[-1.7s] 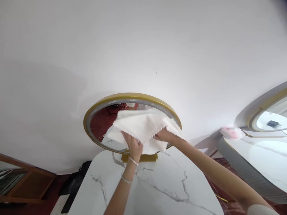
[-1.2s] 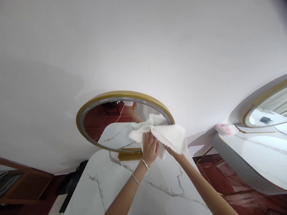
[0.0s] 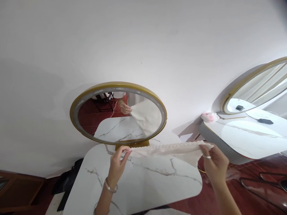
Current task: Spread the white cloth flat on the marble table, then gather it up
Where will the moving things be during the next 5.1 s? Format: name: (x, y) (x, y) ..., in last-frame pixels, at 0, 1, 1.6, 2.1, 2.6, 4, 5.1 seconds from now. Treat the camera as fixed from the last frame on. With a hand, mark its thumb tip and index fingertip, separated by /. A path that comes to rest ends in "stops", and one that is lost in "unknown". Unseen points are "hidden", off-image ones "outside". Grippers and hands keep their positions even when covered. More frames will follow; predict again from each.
white cloth with scalloped edges: (173, 150) (159, 184) (167, 160) outside (174, 177) (163, 159) (166, 159)
left hand: (130, 151)/(129, 151) (129, 165)/(127, 171) (121, 170)/(123, 173) (132, 208)/outside (148, 149)/(151, 150) (160, 164)/(158, 154) (165, 176)/(162, 165)
right hand: (198, 145)/(196, 144) (179, 156)/(178, 159) (210, 158)/(213, 156) (236, 209)/(235, 191) (182, 144)/(182, 142) (165, 159)/(163, 150) (175, 173)/(175, 163)

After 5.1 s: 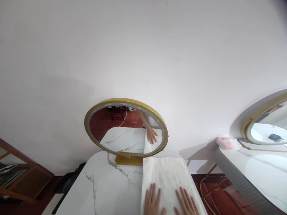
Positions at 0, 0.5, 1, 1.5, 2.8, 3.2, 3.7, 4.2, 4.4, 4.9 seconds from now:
white cloth with scalloped edges: (168, 185) (168, 178) (167, 187) (163, 194) (131, 203) (108, 205) (96, 200) (104, 178) (100, 182) (96, 187)
left hand: (164, 209)/(161, 191) (161, 193)/(160, 178) (155, 194)/(156, 183) (154, 183)/(151, 170) outside/(131, 197) (104, 214)/(109, 194) (100, 178)/(101, 167) (105, 164)/(105, 154) (97, 176)/(98, 164) (89, 199)/(89, 183)
right hand: (177, 208)/(178, 193) (173, 183)/(173, 171) (176, 196)/(177, 185) (172, 184)/(169, 172) (140, 197)/(143, 183) (117, 194)/(121, 180) (109, 178)/(112, 167) (108, 158)/(116, 150) (106, 166)/(108, 160) (94, 199)/(98, 182)

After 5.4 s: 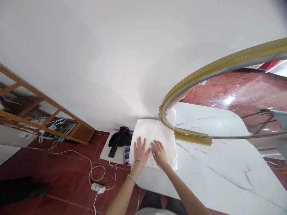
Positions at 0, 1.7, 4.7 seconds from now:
white cloth with scalloped edges: (153, 142) outside (239, 88)
left hand: (148, 148)/(145, 139) (274, 74)/outside (209, 100)/(200, 94)
right hand: (154, 149)/(151, 143) outside unknown

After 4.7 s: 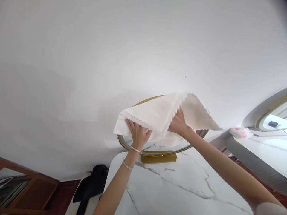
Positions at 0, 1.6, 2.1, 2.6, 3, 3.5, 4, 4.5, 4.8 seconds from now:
white cloth with scalloped edges: (164, 116) (167, 143) (176, 139) (184, 136) (180, 149) (182, 156) (195, 173) (200, 175) (201, 175)

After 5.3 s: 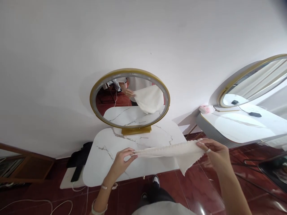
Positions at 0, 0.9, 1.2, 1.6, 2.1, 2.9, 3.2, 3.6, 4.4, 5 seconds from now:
white cloth with scalloped edges: (175, 153) (171, 155) (170, 151) (168, 150) (165, 139) (165, 134) (165, 133) (168, 148) (165, 138) (171, 145)
left hand: (137, 155)/(136, 159) (148, 139)/(152, 140) (149, 135)/(151, 131) (157, 134)/(154, 128) (158, 125)/(156, 122) (159, 140)/(162, 134) (158, 137)/(159, 130) (159, 159)/(161, 149) (158, 124)/(156, 120) (164, 146)/(162, 137)
right hand: (197, 143)/(200, 142) (181, 133)/(182, 131) (176, 125)/(176, 124) (166, 136)/(165, 130) (163, 124)/(164, 120) (168, 133)/(166, 128) (173, 133)/(172, 127) (178, 156)/(178, 146) (163, 124)/(164, 120) (176, 146)/(177, 137)

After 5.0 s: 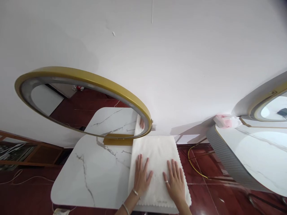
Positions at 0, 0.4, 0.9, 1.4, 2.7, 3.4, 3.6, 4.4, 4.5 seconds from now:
white cloth with scalloped edges: (158, 169) (157, 171) (128, 175) (97, 173) (91, 161) (99, 151) (96, 152) (95, 182) (100, 183)
left hand: (150, 168)/(149, 156) (146, 157)/(142, 147) (121, 162)/(117, 152) (93, 162)/(91, 153) (92, 150)/(91, 142) (96, 140)/(96, 133) (89, 150)/(90, 142) (87, 186)/(87, 173) (93, 184)/(93, 171)
right hand: (164, 172)/(169, 160) (163, 159)/(169, 148) (134, 166)/(143, 155) (106, 164)/(108, 155) (96, 149)/(98, 141) (102, 138)/(108, 132) (98, 140)/(104, 134) (86, 198)/(88, 183) (92, 196)/(94, 181)

